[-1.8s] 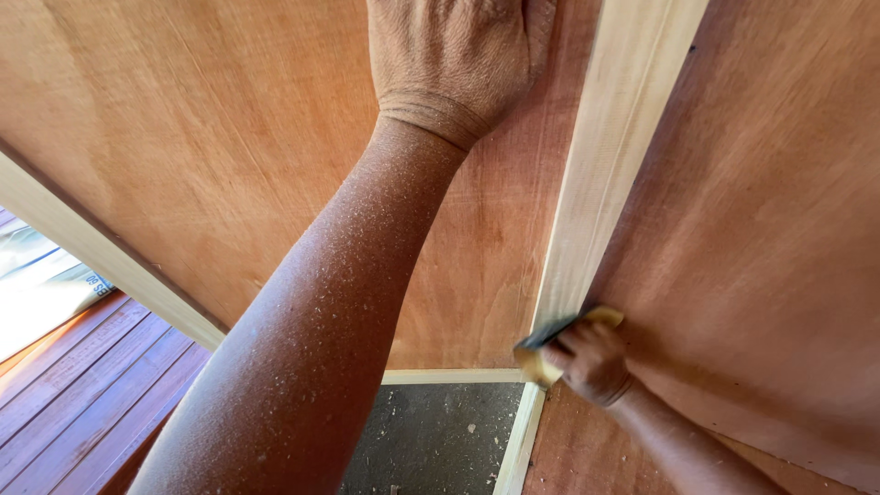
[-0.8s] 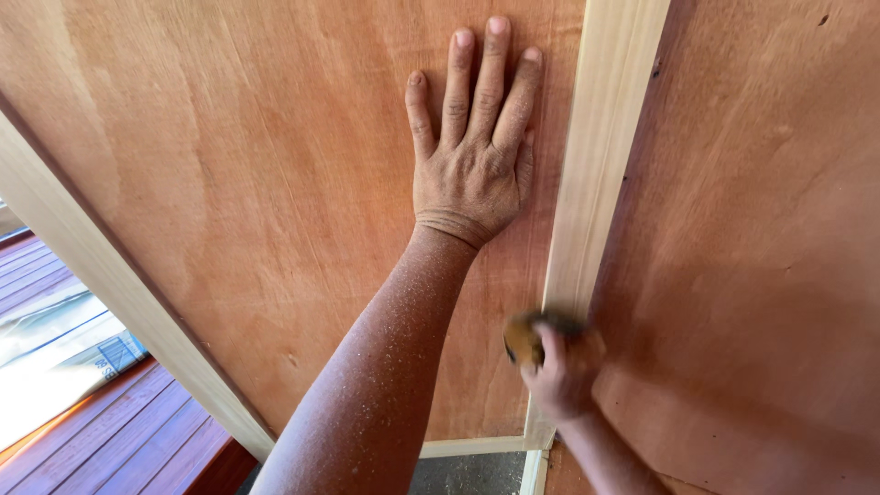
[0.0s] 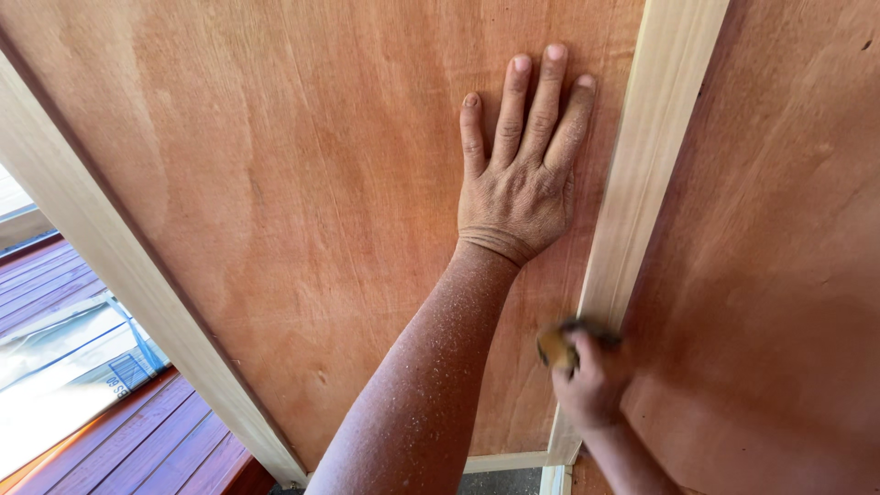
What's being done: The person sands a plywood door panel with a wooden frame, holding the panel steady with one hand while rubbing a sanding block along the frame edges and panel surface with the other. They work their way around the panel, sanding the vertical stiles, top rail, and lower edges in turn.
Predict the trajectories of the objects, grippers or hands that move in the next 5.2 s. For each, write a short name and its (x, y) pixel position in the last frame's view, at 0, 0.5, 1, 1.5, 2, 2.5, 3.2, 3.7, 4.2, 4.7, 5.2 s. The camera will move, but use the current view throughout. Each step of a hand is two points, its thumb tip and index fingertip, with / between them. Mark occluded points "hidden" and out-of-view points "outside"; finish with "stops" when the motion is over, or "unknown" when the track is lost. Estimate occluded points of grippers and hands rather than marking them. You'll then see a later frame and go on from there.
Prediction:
folded sandpaper sheet: (569, 344) (573, 343) outside (622, 229) (647, 165) (615, 34) outside (86, 102) (111, 161) (103, 185) (100, 206)
left hand: (550, 150)/(582, 76) (549, 155)/(578, 86) (550, 165)/(563, 98) (543, 168)/(565, 108) (543, 172)/(564, 109) (551, 125)/(546, 62) outside (118, 146)/(67, 37) (176, 183)/(127, 105) (163, 203)/(100, 125) (152, 208)/(80, 143)
right hand: (565, 339)/(565, 340) (559, 337)/(565, 335) outside (598, 220)/(606, 221) (617, 154)/(625, 164) (594, 11)/(600, 11) outside outside outside (134, 3)/outside (120, 18)/outside

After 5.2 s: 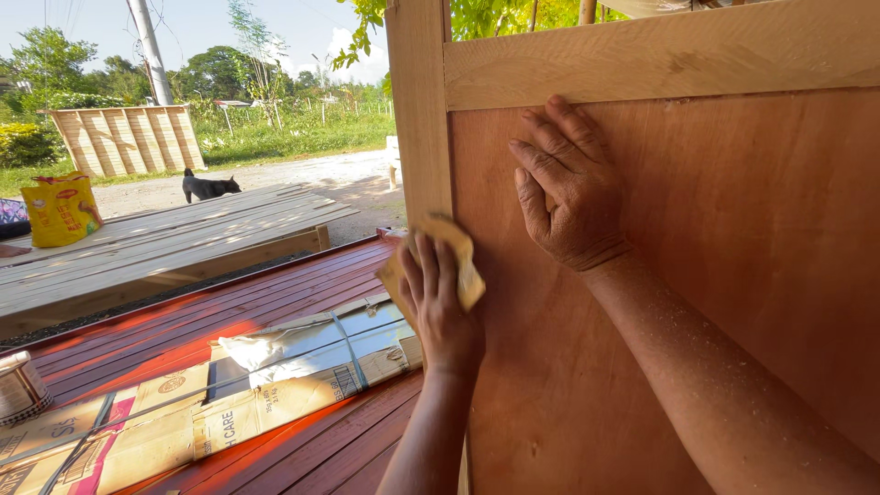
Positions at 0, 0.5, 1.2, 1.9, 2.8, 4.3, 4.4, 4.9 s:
folded sandpaper sheet: (432, 269) (435, 241) (434, 247) (430, 201) (440, 310) (425, 314) (420, 278) (438, 292)
left hand: (457, 276)/(438, 228) (457, 263)/(460, 196) (462, 258)/(461, 198) (469, 224)/(457, 173) (467, 321)/(466, 262) (458, 305)/(424, 266) (453, 276)/(421, 238) (466, 305)/(461, 248)
right hand: (521, 167)/(516, 147) (520, 171)/(521, 159) (517, 172)/(521, 163) (516, 173)/(520, 165) (506, 197)/(489, 158) (512, 194)/(494, 172) stops

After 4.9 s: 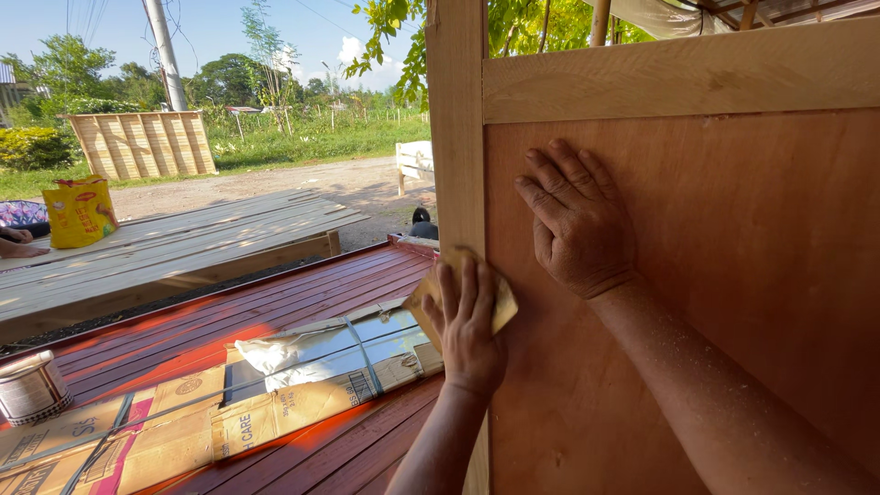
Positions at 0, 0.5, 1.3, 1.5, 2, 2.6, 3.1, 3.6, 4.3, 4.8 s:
folded sandpaper sheet: (461, 298) (465, 336) (456, 189) (462, 275) (421, 240) (429, 273) (428, 291) (426, 248) (420, 171) (428, 261)
left hand: (488, 312)/(485, 255) (498, 339)/(494, 290) (502, 218)/(491, 166) (503, 275)/(487, 226) (427, 237)/(437, 217) (438, 270)/(442, 280) (436, 274)/(445, 273) (427, 220)/(442, 219) (427, 144)/(434, 140) (435, 257)/(444, 260)
right hand: (541, 206)/(522, 180) (535, 207)/(524, 186) (532, 222)/(527, 186) (531, 220)/(526, 189) (530, 219)/(522, 196) (529, 217)/(524, 200) stops

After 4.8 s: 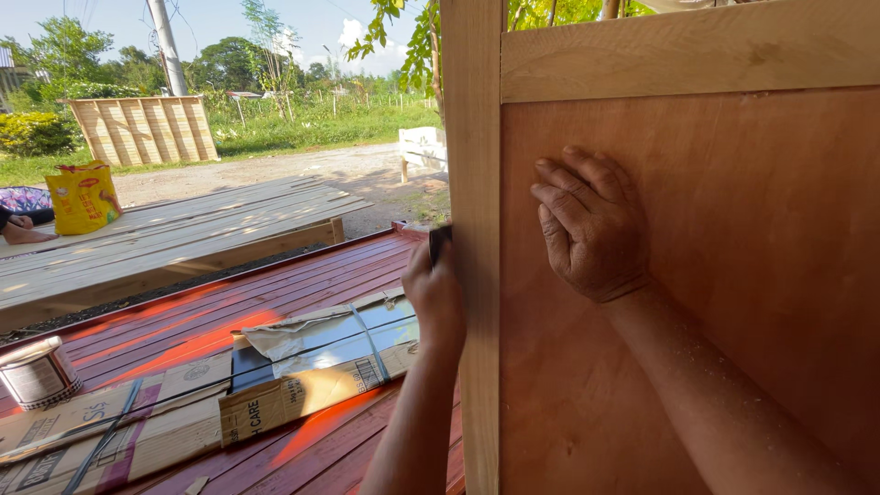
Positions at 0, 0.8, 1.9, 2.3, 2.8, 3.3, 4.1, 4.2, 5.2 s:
folded sandpaper sheet: (439, 245) (432, 160) (432, 124) (432, 49) (470, 223) (467, 205) (469, 202) (480, 258) (472, 128)
left hand: (446, 241)/(454, 244) (441, 174)/(458, 174) (445, 116)/(455, 112) (444, 12)/(448, 7) (478, 216)/(455, 181) (520, 221)/(507, 174) (511, 229)/(502, 186) (513, 279)/(513, 231) (507, 148)/(508, 136)
right hand: (541, 200)/(538, 187) (546, 200)/(541, 187) (545, 200)/(541, 185) (545, 201)/(542, 185) (549, 197)/(542, 176) (555, 197)/(548, 179) (557, 197)/(554, 183) (558, 187)/(554, 176) (560, 178)/(562, 172)

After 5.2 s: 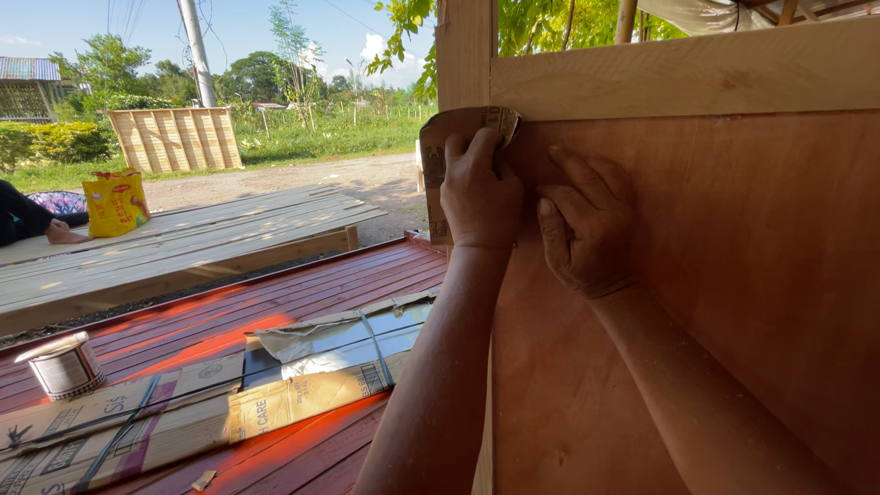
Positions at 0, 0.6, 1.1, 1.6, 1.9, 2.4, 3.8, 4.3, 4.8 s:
folded sandpaper sheet: (465, 148) (463, 207) (466, 247) (471, 269) (477, 399) (482, 419) (481, 394) stops
left hand: (498, 167)/(499, 156) (492, 229)/(492, 216) (501, 271)/(497, 261) (497, 303)/(496, 291) (503, 397)/(504, 385) (508, 414)/(506, 405) stops
right hand: (542, 197)/(546, 192) (539, 196)/(543, 194) (537, 200)/(541, 194) (526, 208)/(529, 201) (495, 258)/(496, 233) (496, 263)/(499, 236) (495, 263)/(500, 245) stops

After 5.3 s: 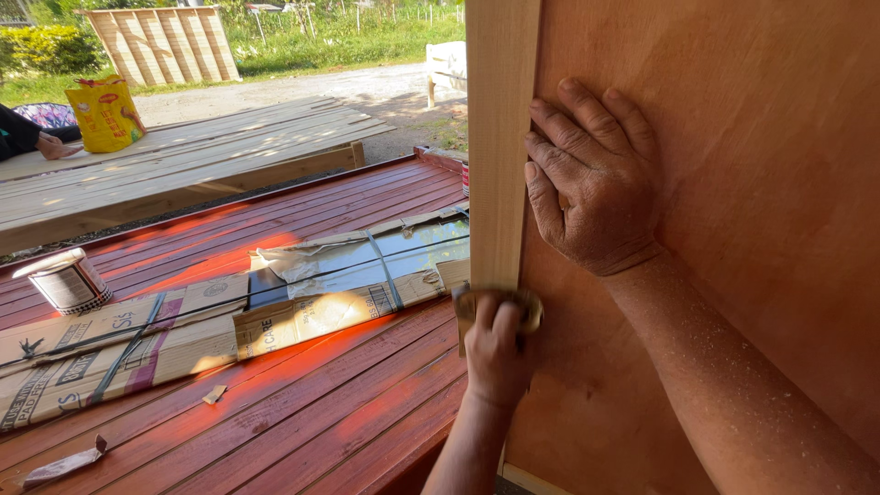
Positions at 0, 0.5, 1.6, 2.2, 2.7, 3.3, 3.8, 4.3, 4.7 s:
folded sandpaper sheet: (495, 309) (494, 294) (491, 309) (483, 305) (488, 304) (480, 236) (475, 249) (477, 262) (469, 304)
left hand: (523, 325)/(521, 317) (521, 310)/(519, 299) (513, 317)/(511, 307) (511, 306)/(506, 297) (515, 301)/(513, 294) (508, 259)/(507, 251) (499, 268)/(497, 261) (499, 280)/(497, 270) (496, 310)/(491, 302)
right hand: (531, 159)/(532, 142) (509, 209)/(511, 179) (549, 212)/(521, 163) (555, 212)/(526, 168) (551, 210)/(527, 166) (546, 217)/(522, 171) (537, 221)/(518, 176) stops

